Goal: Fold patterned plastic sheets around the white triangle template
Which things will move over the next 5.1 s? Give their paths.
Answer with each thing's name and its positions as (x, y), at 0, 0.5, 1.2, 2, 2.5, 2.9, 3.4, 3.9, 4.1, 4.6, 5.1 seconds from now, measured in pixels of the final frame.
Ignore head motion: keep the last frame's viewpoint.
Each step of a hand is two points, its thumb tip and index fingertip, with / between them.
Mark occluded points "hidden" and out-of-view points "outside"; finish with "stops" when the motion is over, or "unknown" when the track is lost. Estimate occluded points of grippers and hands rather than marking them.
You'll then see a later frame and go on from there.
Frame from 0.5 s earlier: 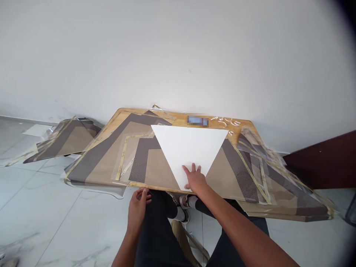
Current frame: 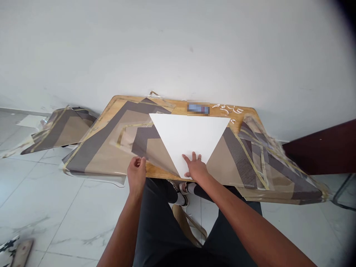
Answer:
white triangle template: (189, 139) (205, 137) (208, 136) (207, 134) (205, 134) (206, 135) stops
brown patterned plastic sheet: (156, 151) (177, 140) (178, 138) (178, 138) (177, 138) (179, 145) stops
left hand: (146, 157)/(144, 160) (191, 138)/(191, 138) (191, 151)/(195, 143) (192, 151)/(195, 143) (192, 149)/(195, 144) (176, 159)/(178, 152) (182, 172)/(179, 151) (182, 176)/(183, 157) (183, 177)/(183, 157) (184, 177)/(187, 175) (186, 168)/(185, 169)
right hand: (187, 176)/(184, 155) (188, 174)/(190, 156) (188, 174)/(191, 155) (196, 158)/(196, 144) (196, 158)/(195, 147) (197, 158)/(195, 147) (196, 158)/(195, 146) (196, 158)/(195, 146) (196, 158)/(195, 146) (197, 158)/(195, 146) (198, 158)/(197, 143)

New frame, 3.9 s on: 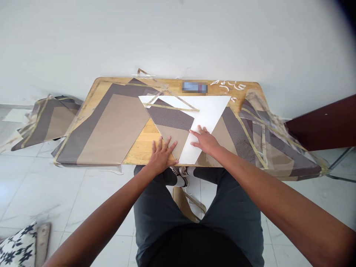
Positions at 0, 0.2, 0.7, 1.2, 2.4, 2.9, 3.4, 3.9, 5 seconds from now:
left hand: (178, 162)/(178, 143) (178, 163)/(178, 143) (179, 163)/(182, 161) (180, 154)/(180, 155) (180, 162)/(181, 161) (180, 160)/(183, 145) (180, 161)/(185, 144) stops
right hand: (192, 143)/(190, 130) (192, 143)/(190, 131) (192, 143)/(191, 130) (194, 143)/(193, 127) (192, 153)/(195, 135) (192, 153)/(194, 136) (191, 159)/(195, 136) (191, 162)/(194, 136) (191, 162)/(195, 136)

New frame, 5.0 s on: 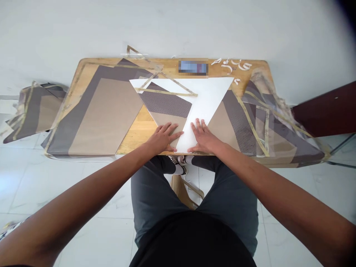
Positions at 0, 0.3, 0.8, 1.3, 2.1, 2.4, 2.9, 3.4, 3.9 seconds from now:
white triangle template: (202, 105) (200, 107) (198, 108) (198, 107) (175, 87) (173, 86) (172, 86) (177, 85) (177, 85)
brown patterned plastic sheet: (170, 116) (170, 117) (211, 133) (210, 129) (182, 110) (180, 109) (180, 110) (182, 116) (183, 116)
left hand: (176, 150)/(183, 134) (175, 150)/(182, 133) (173, 150)/(181, 133) (173, 151)/(181, 133) (175, 152)/(179, 132) (176, 152)/(177, 133) (176, 152)/(180, 133) (175, 152)/(180, 134) (177, 120)/(175, 116)
right hand: (187, 152)/(192, 123) (229, 134)/(228, 128) (235, 153)/(234, 158) (226, 134)/(222, 142) (173, 116)/(176, 121) (172, 117)/(176, 122) (172, 118)/(175, 121) (188, 138)/(185, 135) (189, 151)/(185, 145)

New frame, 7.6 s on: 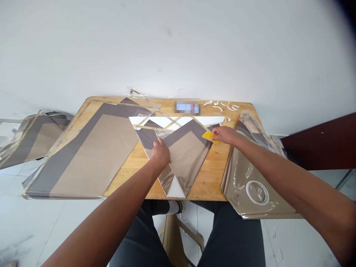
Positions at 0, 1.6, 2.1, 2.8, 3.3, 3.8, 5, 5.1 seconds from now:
white triangle template: (174, 122) (174, 122) (174, 122) (174, 122) (174, 122) (174, 127) (171, 181) (153, 214)
brown patterned plastic sheet: (179, 152) hidden hidden (178, 154) (176, 158) (180, 159) (181, 199) (181, 204)
yellow plastic scraper: (209, 136) hidden (158, 165) (188, 218) (213, 205) stops

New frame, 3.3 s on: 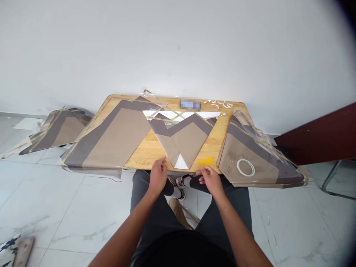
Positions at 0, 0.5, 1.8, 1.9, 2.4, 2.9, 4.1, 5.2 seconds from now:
white triangle template: (178, 116) (179, 117) (182, 129) (173, 139) stops
brown patterned plastic sheet: (181, 138) (184, 138) (185, 160) (185, 161) (183, 171) (193, 167) (187, 158) (183, 159)
left hand: (165, 164)/(167, 157) (180, 161)/(177, 158) (182, 185)/(182, 185) (181, 185)/(181, 187) (165, 205)/(157, 181) (159, 161)/(164, 160) (171, 174)/(180, 171) (169, 186)/(168, 182)
right hand: (200, 168)/(201, 170) (190, 165)/(193, 163) (212, 175)/(212, 166) (211, 178)/(222, 166) (216, 178)/(213, 175) (234, 163)/(240, 143) (214, 160)/(216, 160) (233, 173)/(236, 167)

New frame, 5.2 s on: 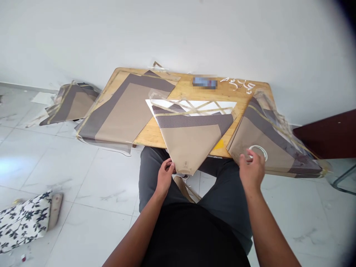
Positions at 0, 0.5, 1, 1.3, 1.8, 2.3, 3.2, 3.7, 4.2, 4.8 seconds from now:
white triangle template: (190, 108) (190, 108) (190, 108) (190, 108) (190, 108) (190, 108) (187, 128) (187, 125) (165, 123) (239, 119)
brown patterned plastic sheet: (190, 139) (191, 139) (192, 130) (194, 123) (192, 133) (262, 128) (274, 140) stops
white tape roll: (258, 154) (256, 153) (227, 161) (206, 158) (201, 151) (196, 144) (196, 144) (195, 139) (214, 139) hidden
left hand: (175, 163)/(173, 159) (176, 162)/(176, 161) (177, 146)/(175, 146) (183, 134)/(181, 132) (184, 156)/(182, 149) (232, 153)/(231, 149) (180, 156)/(180, 156) (182, 155)/(178, 149) (162, 151)/(158, 141) (202, 162)/(203, 151)
right hand: (242, 156)/(245, 151) (251, 158)/(250, 155) (227, 169)/(227, 165) (205, 154)/(202, 150) (213, 142)/(211, 137) (315, 144)/(313, 138) (265, 166)/(263, 167) (197, 150)/(192, 145) (211, 147)/(209, 146) (267, 149)/(268, 138)

